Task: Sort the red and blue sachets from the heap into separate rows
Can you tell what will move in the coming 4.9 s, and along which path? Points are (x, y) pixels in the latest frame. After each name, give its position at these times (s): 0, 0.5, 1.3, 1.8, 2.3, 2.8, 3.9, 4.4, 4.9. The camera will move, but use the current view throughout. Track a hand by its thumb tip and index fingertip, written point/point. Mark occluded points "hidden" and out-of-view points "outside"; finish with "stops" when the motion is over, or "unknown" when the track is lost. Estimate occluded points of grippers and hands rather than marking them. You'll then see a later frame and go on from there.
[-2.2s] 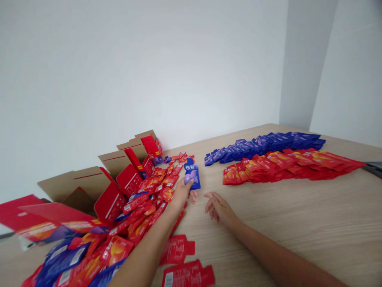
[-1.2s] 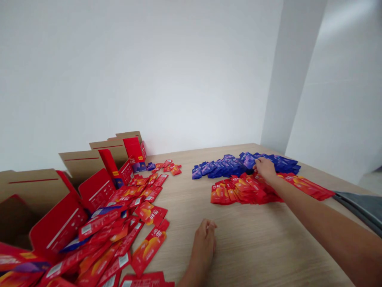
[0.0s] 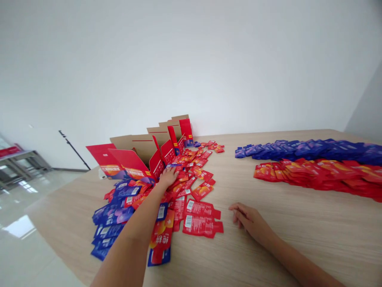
blue sachet: (173, 167) (193, 172) (247, 185) (256, 169) (305, 145) (302, 145) hidden hidden hidden
blue sachet: hidden hidden hidden hidden (181, 159) (181, 159) hidden (181, 164) (249, 182)
right hand: (235, 213)/(230, 213) (234, 211)/(230, 213) (251, 191)/(245, 199) (265, 171)/(266, 180) (317, 140)/(312, 145) (311, 139)/(309, 146) (239, 203)/(237, 207) (238, 203)/(234, 205) (257, 189)/(252, 195)

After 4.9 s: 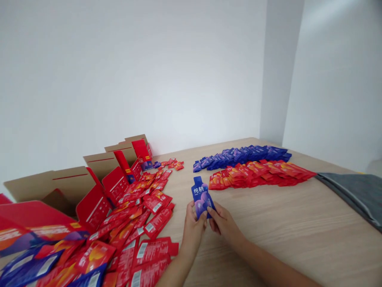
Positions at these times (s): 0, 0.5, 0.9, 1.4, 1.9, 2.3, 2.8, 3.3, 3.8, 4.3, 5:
blue sachet: (202, 199) (231, 154) (234, 155) hidden hidden hidden hidden hidden hidden hidden hidden
blue sachet: (88, 279) (88, 279) (88, 279) (88, 279) outside (122, 251) (145, 194) (180, 263) (201, 227) (231, 155) hidden
blue sachet: outside outside outside outside outside outside outside outside outside outside (141, 245)
red sachet: (155, 250) (155, 250) (155, 250) (155, 250) (155, 250) (155, 250) (174, 233) (177, 229) (180, 226) (183, 223) (183, 223)
red sachet: (149, 274) (149, 274) (149, 274) (149, 274) (149, 274) (149, 274) (167, 249) (168, 240) (169, 233) (170, 226) (170, 226)
red and orange sachet: outside outside outside outside outside (128, 281) (152, 219) stops
left hand: (207, 208)/(199, 202) (220, 223)/(217, 215) (221, 227)/(219, 218) (201, 215)/(200, 204) outside/(104, 263) (125, 258)/(129, 235) (149, 194)/(153, 191) (192, 245)/(188, 244) (188, 223)/(185, 223) (195, 226)/(196, 235) (158, 265)/(157, 246)
right hand: (206, 207)/(205, 214) (234, 155)/(234, 161) (234, 152)/(235, 157) (208, 188)/(207, 190) (198, 237)/(195, 239) (198, 238)/(193, 241) (174, 269)/(166, 244) (187, 226)/(194, 235) (208, 215)/(216, 226) (232, 153)/(232, 157) (215, 192)/(213, 194)

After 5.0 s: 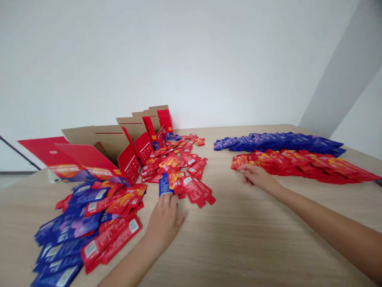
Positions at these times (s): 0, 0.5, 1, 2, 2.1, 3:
blue sachet: (168, 197) (197, 206) (215, 185) (260, 138) (261, 139) hidden
blue sachet: (165, 184) (165, 184) (165, 184) hidden hidden (222, 189)
left hand: (183, 214)/(181, 201) (195, 213)/(197, 212) (223, 198)/(217, 192) unknown
right hand: (241, 170)/(238, 172) (208, 215)/(208, 215) (225, 192)/(226, 203) (265, 134)/(265, 142) (265, 136)/(264, 144) (217, 197)/(215, 210)

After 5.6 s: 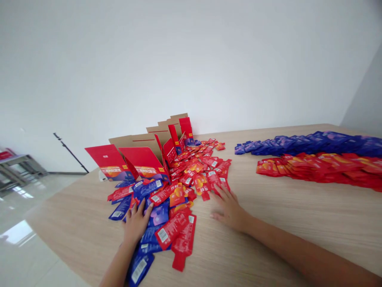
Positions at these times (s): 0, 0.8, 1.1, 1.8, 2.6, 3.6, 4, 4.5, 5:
blue sachet: (159, 214) (219, 187) (215, 187) (215, 188) (258, 179) (316, 135) hidden hidden hidden
blue sachet: hidden hidden hidden hidden (230, 165) (230, 165) (223, 169) (223, 164) (235, 180)
left hand: (149, 206)/(144, 200) (209, 180)/(201, 181) (212, 185)/(208, 182) (222, 192)/(223, 205) (275, 187)/(267, 193) (270, 187)/(271, 207) (266, 197)/(265, 211) (235, 187)/(238, 194) (249, 196)/(247, 193)
right hand: (211, 217)/(209, 194) (223, 205)/(217, 187) (226, 203)/(219, 192) (234, 193)/(222, 183) (269, 186)/(267, 199) (320, 133)/(321, 135) (234, 174)/(228, 174) (229, 162)/(226, 162) (237, 184)/(237, 187)

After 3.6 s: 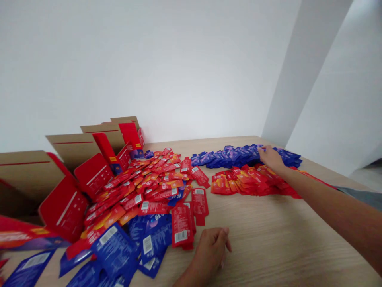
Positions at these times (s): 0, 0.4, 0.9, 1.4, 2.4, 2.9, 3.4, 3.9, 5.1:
blue sachet: (179, 196) (173, 202) (170, 202) (181, 252) (236, 151) (231, 156) hidden hidden hidden
blue sachet: (156, 240) (156, 240) (156, 240) (156, 240) (156, 240) (156, 240) (159, 246) (163, 253) (228, 153)
left hand: (227, 224)/(229, 249) (223, 238)/(223, 261) (186, 238)/(191, 244) (204, 253)/(202, 241) (214, 248)/(212, 280) unknown
right hand: (258, 149)/(258, 150) (189, 203)/(181, 203) (180, 193)/(177, 190) (186, 246)/(187, 248) (238, 153)/(236, 159) (228, 151)/(229, 151) (188, 248)/(183, 229) (186, 268)/(181, 231) (233, 153)/(233, 158)

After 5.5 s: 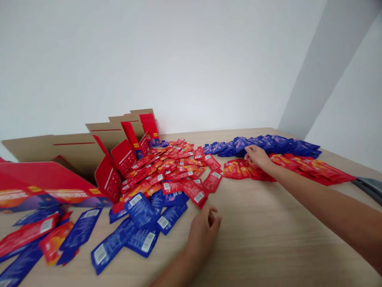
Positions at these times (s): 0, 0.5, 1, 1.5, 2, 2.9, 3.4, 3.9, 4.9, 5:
blue sachet: (171, 217) (185, 220) (229, 219) (268, 143) (262, 142) hidden hidden hidden hidden hidden
blue sachet: (175, 199) (175, 199) (175, 199) (175, 199) (175, 199) (172, 195) (199, 212) (226, 204) (251, 143) hidden
left hand: (217, 218)/(217, 215) (173, 229)/(178, 220) (231, 224)/(222, 224) (237, 217)/(233, 241) (237, 219)/(230, 242) (176, 201)/(176, 193) (177, 191)/(179, 192) (221, 205)/(224, 211) unknown
right hand: (245, 150)/(242, 154) (217, 232)/(215, 236) (225, 224)/(222, 230) (269, 147)/(271, 157) (264, 139)/(261, 142) (213, 236)/(209, 239) (226, 212)/(214, 223) (232, 232)/(226, 229) (254, 141)/(253, 141) (255, 143)/(254, 142)

